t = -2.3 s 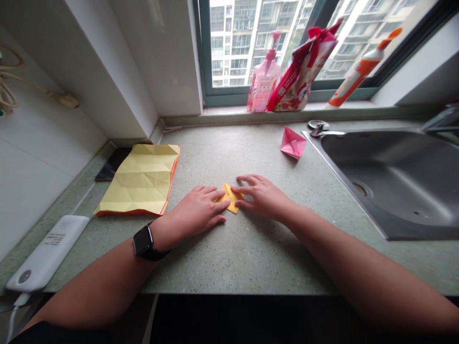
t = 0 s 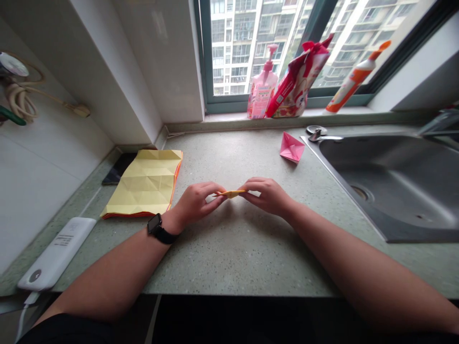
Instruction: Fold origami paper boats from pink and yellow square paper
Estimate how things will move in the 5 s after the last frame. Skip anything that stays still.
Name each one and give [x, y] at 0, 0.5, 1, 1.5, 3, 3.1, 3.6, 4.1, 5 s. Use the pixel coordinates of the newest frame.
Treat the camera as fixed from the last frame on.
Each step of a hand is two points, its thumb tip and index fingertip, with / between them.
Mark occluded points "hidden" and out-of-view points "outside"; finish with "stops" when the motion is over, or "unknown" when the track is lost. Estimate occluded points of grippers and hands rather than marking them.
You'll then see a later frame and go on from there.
left hand: [225, 198]/[226, 198] [227, 201]/[225, 205] [228, 202]/[227, 206] [228, 203]/[227, 208] [228, 198]/[225, 182] [227, 198]/[225, 191] [231, 199]/[222, 191] [230, 201]/[222, 192] [231, 200]/[219, 189]
right hand: [240, 194]/[236, 197] [235, 201]/[235, 204] [235, 201]/[235, 206] [236, 203]/[237, 206] [234, 193]/[229, 191] [235, 193]/[229, 191] [232, 198]/[228, 194] [232, 202]/[228, 198] [229, 206]/[224, 201]

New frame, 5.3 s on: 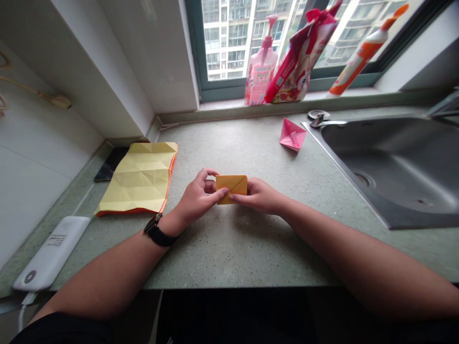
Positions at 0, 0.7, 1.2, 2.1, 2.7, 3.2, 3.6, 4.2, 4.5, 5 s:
yellow origami paper boat: [232, 188] [233, 189] [232, 190] [234, 183] [233, 183] [230, 186] [231, 188] [230, 171] [232, 164] [236, 167]
left hand: [229, 191]/[219, 179] [232, 197]/[223, 185] [231, 198]/[226, 190] [226, 193]/[223, 191] [224, 188]/[226, 188] [230, 196]/[230, 194] [228, 192]/[226, 195] [201, 166]/[199, 170] [198, 164]/[197, 169] [210, 179]/[212, 173]
right hand: [227, 200]/[223, 197] [229, 201]/[226, 198] [231, 201]/[229, 200] [230, 191]/[225, 193] [237, 188]/[235, 187] [233, 192]/[230, 195] [235, 192]/[234, 196] [257, 160]/[257, 162] [265, 150]/[266, 155] [267, 151]/[268, 155]

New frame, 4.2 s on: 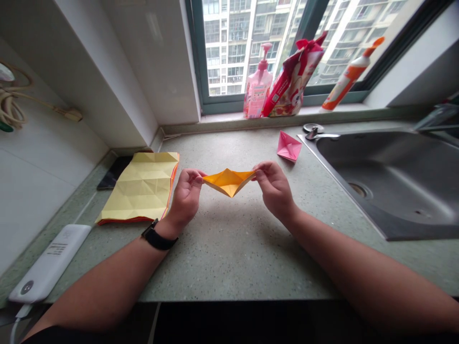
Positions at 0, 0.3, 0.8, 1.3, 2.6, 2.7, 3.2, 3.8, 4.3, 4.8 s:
yellow origami paper boat: [229, 182] [232, 174] [235, 178] [229, 191] [234, 194] [232, 195] [230, 196] [228, 197] [222, 196] [217, 198]
left hand: [203, 176]/[200, 180] [200, 174]/[198, 178] [211, 188]/[213, 183] [226, 208]/[228, 199] [216, 197]/[217, 203] [216, 199]/[220, 204] [231, 211]/[233, 196] [232, 222]/[227, 193] [227, 229]/[222, 197] [206, 204]/[217, 200]
right hand: [255, 171]/[255, 173] [263, 162]/[264, 166] [265, 163]/[266, 166] [252, 181]/[250, 183] [244, 183]/[237, 179] [250, 176]/[242, 171] [226, 212]/[222, 191] [224, 211]/[223, 189] [220, 209]/[220, 190] [220, 210]/[219, 190]

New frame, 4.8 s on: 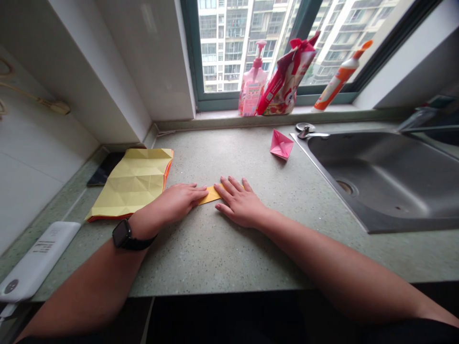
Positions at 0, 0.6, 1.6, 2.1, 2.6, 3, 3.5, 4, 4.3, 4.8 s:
yellow origami paper boat: [211, 195] [208, 194] [218, 194] [224, 190] [227, 189] [224, 190] [221, 190] stops
left hand: [199, 200]/[211, 197] [194, 204]/[198, 190] [216, 203]/[221, 184] [219, 205]/[224, 189] [219, 205]/[223, 188] [216, 205]/[219, 185] [204, 189]/[212, 181] [209, 191]/[213, 193] [206, 190]/[210, 192] [211, 201]/[212, 202]
right hand: [213, 206]/[213, 187] [214, 207]/[213, 186] [212, 207]/[216, 183] [222, 198]/[226, 176] [240, 182]/[241, 168] [241, 177]/[237, 170] [234, 183]/[228, 185] [238, 176]/[228, 180] [230, 193]/[230, 190] [229, 194]/[223, 185]

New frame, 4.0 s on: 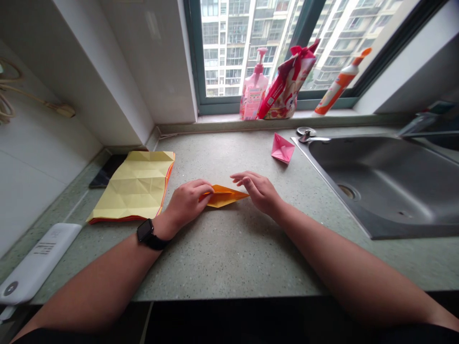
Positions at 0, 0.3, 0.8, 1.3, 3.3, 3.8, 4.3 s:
yellow origami paper boat: [224, 196] [220, 195] [221, 194] [221, 198] hidden [319, 148] hidden
pink origami paper boat: [283, 149] [283, 149] [283, 149] [283, 149] [283, 149] [282, 149] [225, 168]
left hand: [210, 195]/[214, 197] [207, 193]/[211, 195] [212, 204]/[213, 206] [214, 200]/[217, 200] [268, 150]/[263, 150] [270, 149]/[267, 152] [212, 164]/[211, 164]
right hand: [239, 179]/[230, 183] [232, 196]/[231, 193] [230, 198]/[225, 189] [224, 201]/[222, 200] unknown

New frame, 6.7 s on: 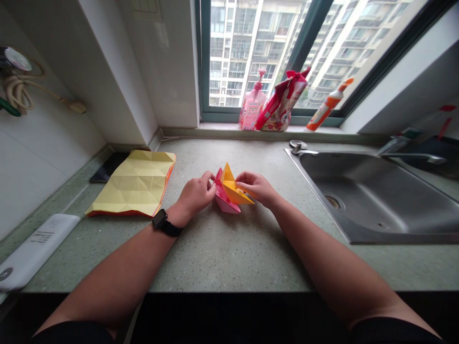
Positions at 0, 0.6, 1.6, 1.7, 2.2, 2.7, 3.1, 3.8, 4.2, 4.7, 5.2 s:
yellow origami paper boat: [234, 187] [226, 190] [225, 190] [226, 191] [227, 193] [256, 172] [265, 167] [267, 164] [278, 157] stops
pink origami paper boat: [224, 197] [225, 207] [228, 205] [226, 207] [232, 209] [262, 186] [277, 174] stops
left hand: [213, 186]/[216, 182] [215, 184]/[216, 187] [213, 193]/[216, 182] [214, 193]/[222, 181] [218, 197]/[222, 200] [216, 188]/[222, 177] [217, 188]/[222, 179] [218, 188]/[222, 187] [219, 189]/[222, 189] [219, 189]/[222, 189] [193, 173]/[194, 168]
right hand: [233, 186]/[235, 185] [229, 190]/[229, 192] [235, 192]/[237, 191] [235, 191]/[236, 190] [235, 191]/[237, 190] [264, 168]/[267, 170] [280, 159]/[279, 163] [271, 178]/[273, 175] [282, 170]/[280, 170] [281, 169]/[280, 166] [242, 182]/[239, 184]

